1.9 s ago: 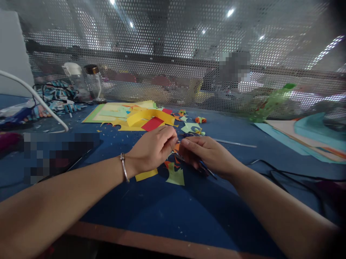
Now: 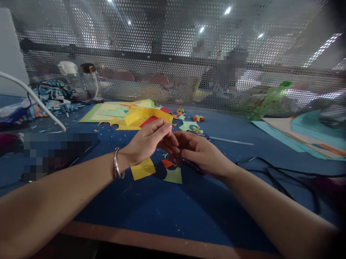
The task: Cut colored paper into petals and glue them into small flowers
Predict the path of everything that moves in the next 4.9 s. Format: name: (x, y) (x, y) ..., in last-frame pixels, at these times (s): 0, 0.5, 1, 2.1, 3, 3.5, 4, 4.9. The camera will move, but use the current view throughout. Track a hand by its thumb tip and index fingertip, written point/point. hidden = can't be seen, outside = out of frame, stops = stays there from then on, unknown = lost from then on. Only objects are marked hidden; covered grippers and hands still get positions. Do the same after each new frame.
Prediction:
left hand: (173, 125)/(171, 136) (165, 135)/(161, 137) (161, 163)/(166, 165) (177, 149)/(171, 150) (174, 147)/(171, 141) (173, 147)/(170, 140) (174, 144)/(170, 138) (172, 147)/(169, 143)
right hand: (176, 154)/(166, 139) (172, 150)/(169, 148) (175, 154)/(173, 145) (176, 155)/(169, 139) (176, 149)/(172, 140) (176, 149)/(173, 140) (176, 146)/(174, 137) (176, 145)/(174, 139)

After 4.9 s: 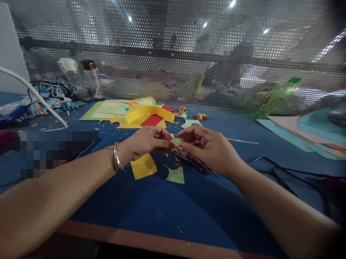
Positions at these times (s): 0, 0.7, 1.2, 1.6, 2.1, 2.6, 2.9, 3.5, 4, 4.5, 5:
orange and green paper petal: (176, 142) (176, 149) (175, 151) (175, 155) (176, 155) (175, 154) (176, 149) (176, 149) (178, 150) (177, 144) (175, 143)
left hand: (175, 146)/(171, 142) (176, 148)/(173, 148) (174, 149)/(174, 143) (176, 151)/(178, 146) (178, 148)/(178, 144) (176, 153)/(176, 144) (177, 149)/(176, 141) (179, 152)/(176, 140) (178, 149)/(177, 143) (176, 142)/(172, 139) (175, 143)/(173, 138)
right hand: (179, 145)/(177, 138) (183, 149)/(176, 146) (181, 150)/(178, 151) (179, 154)/(176, 154) (183, 155)/(177, 153) (178, 152)/(178, 150) (178, 150)/(177, 144) (179, 147)/(178, 143) (179, 145)/(178, 142) (181, 142)/(179, 139) (181, 142)/(180, 141)

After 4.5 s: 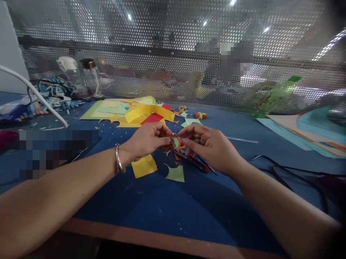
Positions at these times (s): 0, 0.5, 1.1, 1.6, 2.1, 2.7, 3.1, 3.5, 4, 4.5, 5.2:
orange and green paper petal: (176, 142) (175, 141) (173, 137) (173, 138) (179, 144) (175, 145) (171, 142) (169, 140) (167, 138) (168, 139) (163, 138)
blue hot glue gun: (193, 131) (193, 131) (193, 131) (193, 131) (193, 131) (193, 131) (193, 131) (203, 136) (213, 120) (236, 101) (198, 129)
left hand: (175, 141)/(172, 138) (175, 141)/(173, 136) (175, 139)/(172, 132) (176, 140)/(172, 130) (179, 144)/(174, 132) (176, 145)/(173, 133) (168, 138)/(167, 132) (167, 138)/(166, 134) (164, 133)/(162, 130) (164, 136)/(164, 132) (159, 135)/(159, 130)
right hand: (180, 141)/(179, 138) (181, 141)/(180, 140) (179, 141)/(179, 140) (178, 140)/(178, 139) (178, 145)/(176, 138) (178, 146)/(175, 141) (194, 134)/(196, 136) (204, 142)/(213, 142) (214, 127)/(215, 130) (228, 108)/(228, 110) (191, 141)/(201, 148)

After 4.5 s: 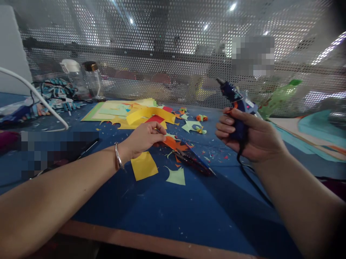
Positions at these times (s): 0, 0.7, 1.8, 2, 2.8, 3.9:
blue hot glue gun: (238, 105) (201, 132) (199, 135) (199, 136) (199, 136) (203, 130)
right hand: (229, 112)/(229, 113) (193, 143)/(202, 150) (191, 144)/(196, 147) (191, 145)/(197, 148) (192, 145)/(201, 149) (192, 141)/(209, 150)

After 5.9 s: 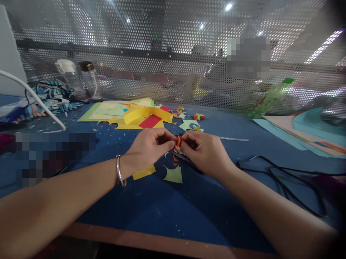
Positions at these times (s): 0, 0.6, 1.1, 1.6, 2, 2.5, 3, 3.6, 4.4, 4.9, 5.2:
orange and green paper petal: (178, 142) (178, 141) (177, 142) (177, 142) (176, 139) (176, 138) (176, 138) (173, 143) (162, 159) stops
dark red thread snips: (195, 166) (195, 166) (195, 166) (195, 166) (195, 166) (195, 166) (195, 166) (195, 166) (189, 159) (196, 163) (194, 155)
left hand: (179, 145)/(178, 144) (178, 141)/(173, 144) (178, 142)/(175, 147) (177, 140)/(174, 146) (176, 138)/(173, 144) (178, 138)/(173, 144) (177, 140)/(174, 144) (174, 138)/(172, 142) (163, 151)/(163, 154) (145, 154)/(148, 149) (143, 157)/(146, 152)
right hand: (181, 144)/(184, 151) (180, 138)/(180, 147) (177, 138)/(179, 147) (177, 138)/(178, 146) (177, 144)/(177, 143) (178, 142)/(177, 142) (178, 141)/(182, 145) (176, 147)/(179, 151) (185, 160)/(190, 163) (191, 157)/(198, 159) (190, 149)/(197, 153)

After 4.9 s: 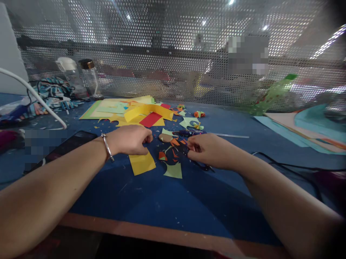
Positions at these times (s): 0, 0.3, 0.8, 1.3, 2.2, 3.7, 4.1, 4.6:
dark red thread snips: (196, 158) (193, 151) (195, 129) (188, 133) (185, 133) stops
yellow paper square: (142, 162) (141, 162) (148, 148) (166, 137) (162, 131) stops
left hand: (145, 150)/(148, 145) (144, 153)/(146, 148) (158, 138)/(159, 135) (176, 138)/(173, 130) (172, 132)/(171, 129) (173, 134)/(172, 130) stops
right hand: (191, 152)/(197, 154) (189, 145)/(197, 148) (187, 132)/(192, 128) (175, 140)/(181, 144) (178, 134)/(182, 141) (178, 135)/(183, 143) stops

